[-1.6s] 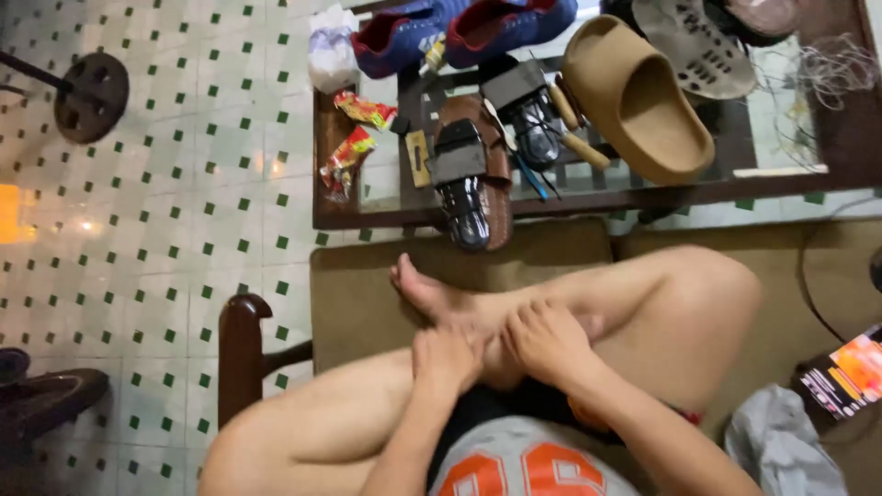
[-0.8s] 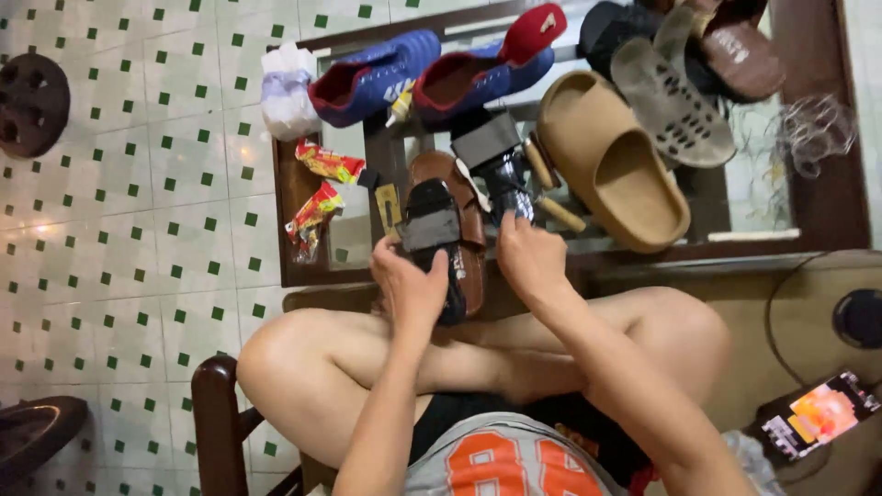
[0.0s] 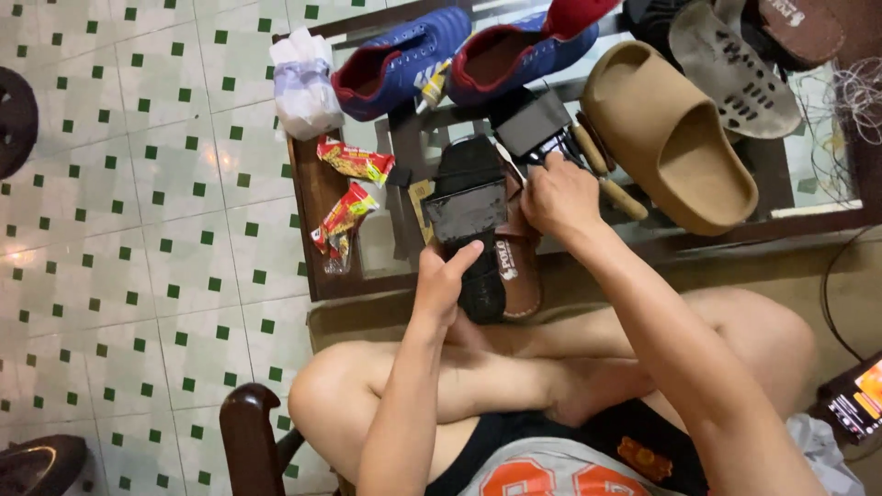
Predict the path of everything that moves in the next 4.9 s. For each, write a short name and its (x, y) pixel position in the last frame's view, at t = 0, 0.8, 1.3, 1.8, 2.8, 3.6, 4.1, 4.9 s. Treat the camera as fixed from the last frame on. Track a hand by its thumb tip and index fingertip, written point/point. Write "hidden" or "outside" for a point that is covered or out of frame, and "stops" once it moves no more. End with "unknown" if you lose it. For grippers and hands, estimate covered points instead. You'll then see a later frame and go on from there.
black sandal with grey strap: (473, 227) (498, 179) (484, 188) (476, 187) (469, 183) (532, 270) (529, 282) (517, 284)
white and blue toothbrush: (528, 172) (530, 169) (555, 143) (562, 131) (521, 187) stops
awl with pale wooden handle: (619, 196) (619, 196) (619, 196) (605, 187) (577, 171) (606, 322) (608, 347) (594, 340)
left hand: (484, 238)/(464, 219) (492, 199)/(514, 183) (477, 207)/(505, 194) (473, 206)/(492, 182) (473, 202)/(493, 189) (484, 289)/(550, 247) (496, 308)/(558, 268) (476, 305)/(545, 262)
right hand: (531, 183)/(543, 187) (540, 187)/(535, 170) (569, 153)/(565, 139) (572, 142)/(568, 143) (569, 154)/(570, 153) (575, 306)/(562, 288) (560, 331)/(547, 307) (547, 325)/(535, 299)

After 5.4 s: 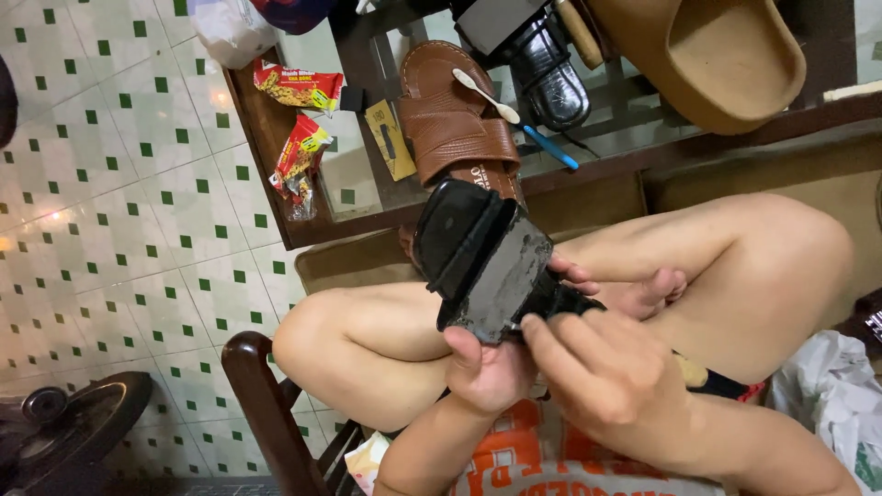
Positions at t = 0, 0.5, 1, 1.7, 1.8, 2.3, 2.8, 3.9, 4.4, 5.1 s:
black sandal with grey strap: (507, 288) (511, 289) (506, 291) (489, 282) (487, 281) (495, 277) (507, 269) (553, 357) (550, 398) (532, 277)
awl with pale wooden handle: (627, 353) (624, 367) (624, 370) (610, 364) (610, 358) (618, 355) (626, 354) (706, 363) (736, 402) (787, 203)
left hand: (447, 339)/(558, 261) (448, 344)/(558, 261) (442, 343)/(553, 264) (435, 336)/(543, 255) (434, 338)/(536, 253) (444, 336)/(547, 249) (453, 324)/(554, 242) (493, 318)/(560, 307) (506, 343)/(578, 398) (516, 174)/(550, 317)
right hand: (541, 346)/(526, 315) (536, 372)/(520, 331) (537, 368)/(521, 328) (534, 362)/(511, 326) (538, 351)/(516, 315) (537, 347)/(519, 311) (539, 344)/(526, 310) (591, 374)/(569, 359) (605, 421)/(578, 408) (587, 291)/(587, 226)

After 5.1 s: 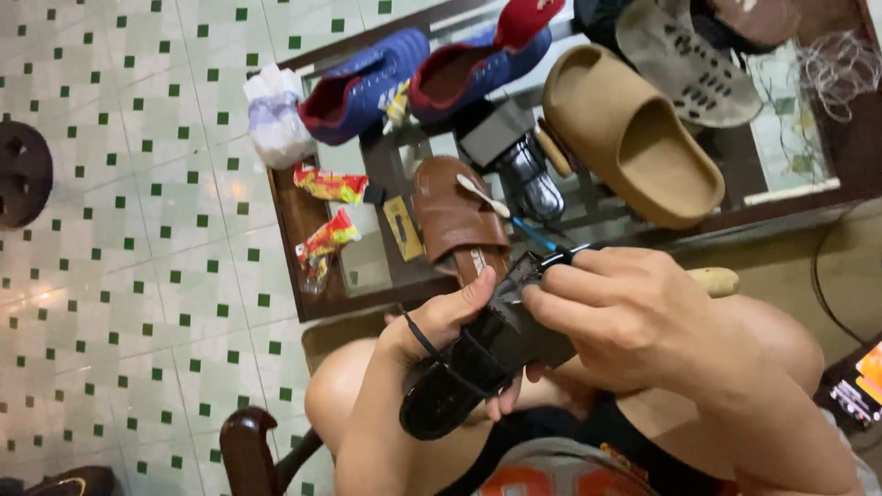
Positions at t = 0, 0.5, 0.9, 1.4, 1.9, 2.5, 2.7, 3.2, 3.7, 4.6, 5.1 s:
black sandal with grey strap: (499, 342) (453, 235) (436, 196) (454, 218) (452, 214) (453, 215) (453, 214) (463, 187) (471, 188) stops
awl with pale wooden handle: (653, 289) (546, 171) (514, 154) (525, 150) (524, 154) (525, 155) (528, 156) (507, 161) stops
left hand: (485, 264)/(514, 375) (438, 192)/(470, 250) (422, 172)/(440, 200) (449, 183)/(466, 233) (445, 179)/(468, 224) (439, 182)/(466, 210) (439, 182)/(466, 208) (427, 197)/(454, 180) (434, 201)/(471, 184) (443, 208)/(477, 194) (441, 209)/(479, 193)
right hand: (536, 351)/(529, 303) (479, 235)/(474, 202) (472, 191)/(452, 174) (487, 192)/(467, 175) (488, 194)/(464, 175) (492, 194)/(468, 177) (487, 200)/(474, 182) (485, 165)/(480, 150) (467, 166)/(460, 151) (473, 163)/(466, 149) (475, 160)/(469, 148)

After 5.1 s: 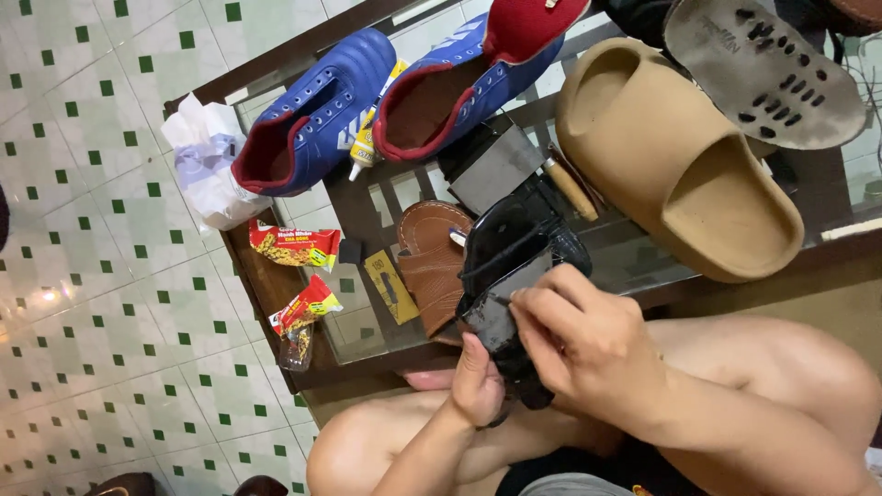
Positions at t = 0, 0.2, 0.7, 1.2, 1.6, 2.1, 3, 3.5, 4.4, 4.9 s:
black sandal with grey strap: (513, 298) (512, 297) (509, 300) (502, 306) (503, 304) (502, 301) (474, 300) (471, 300) (465, 301) (463, 303)
awl with pale wooden handle: (587, 328) (587, 335) (585, 340) (598, 312) (586, 349) (612, 313) (609, 322) (600, 326) (589, 339) (594, 340)
left hand: (467, 337)/(517, 297) (468, 337)/(519, 300) (469, 342)/(518, 305) (463, 341)/(510, 299) (470, 342)/(513, 292) (457, 340)/(500, 297) (447, 329)/(443, 287) (446, 331)/(447, 290) (443, 339)/(442, 299) (439, 341)/(445, 306)
right hand: (522, 314)/(513, 300) (519, 327)/(509, 313) (515, 336)/(506, 316) (536, 294)/(529, 282) (512, 338)/(500, 321) (541, 293)/(535, 277) (524, 324)/(511, 302) (518, 313)/(507, 298) (515, 325)/(503, 314) (519, 327)/(504, 309)

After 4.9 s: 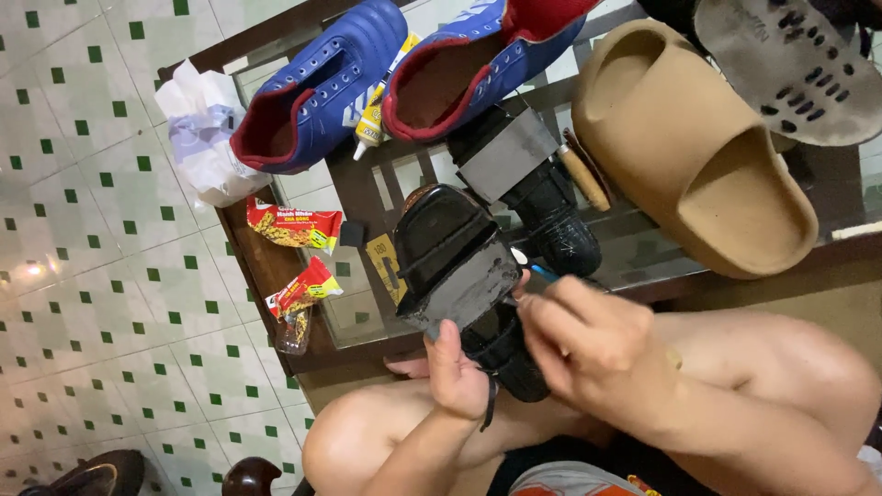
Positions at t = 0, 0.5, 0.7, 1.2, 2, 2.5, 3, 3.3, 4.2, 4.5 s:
left hand: (446, 331)/(452, 296) (446, 334)/(451, 300) (445, 333)/(449, 294) (448, 331)/(455, 294) (451, 333)/(457, 297) (448, 335)/(455, 299) (446, 338)/(454, 310) (449, 340)/(453, 309) (459, 348)/(455, 307) (464, 351)/(468, 309)
right hand: (533, 319)/(518, 300) (529, 323)/(518, 305) (528, 322)/(516, 303) (535, 303)/(523, 289) (529, 317)/(517, 297) (534, 292)/(529, 285) (535, 298)/(529, 288) (533, 305)/(526, 295) (533, 314)/(519, 302) (530, 316)/(523, 306)

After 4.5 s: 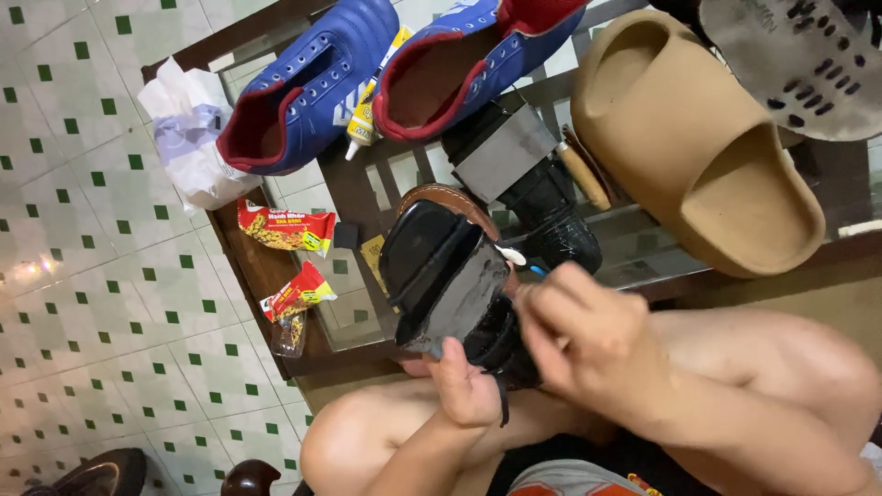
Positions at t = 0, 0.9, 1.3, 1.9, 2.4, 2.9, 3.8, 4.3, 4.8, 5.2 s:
black sandal with grey strap: (460, 299) (455, 265) (479, 256) (491, 266) (482, 272) (486, 278) stops
awl with pale wooden handle: (599, 331) (596, 274) (585, 297) (586, 264) (585, 285) (589, 300) (586, 317) (589, 304) (593, 317) (601, 295)
left hand: (459, 350)/(463, 307) (424, 274)/(451, 243) (450, 283)/(454, 255) (474, 303)/(483, 283) (467, 314)/(464, 272) (467, 322)/(467, 277) (472, 336)/(477, 285) stops
right hand: (525, 316)/(517, 307) (536, 248)/(537, 246) (516, 277)/(511, 278) (535, 251)/(522, 241) (527, 270)/(521, 259) (534, 283)/(520, 273) (528, 313)/(510, 296) (535, 294)/(519, 273) (533, 302)/(519, 291) (541, 277)/(538, 271)

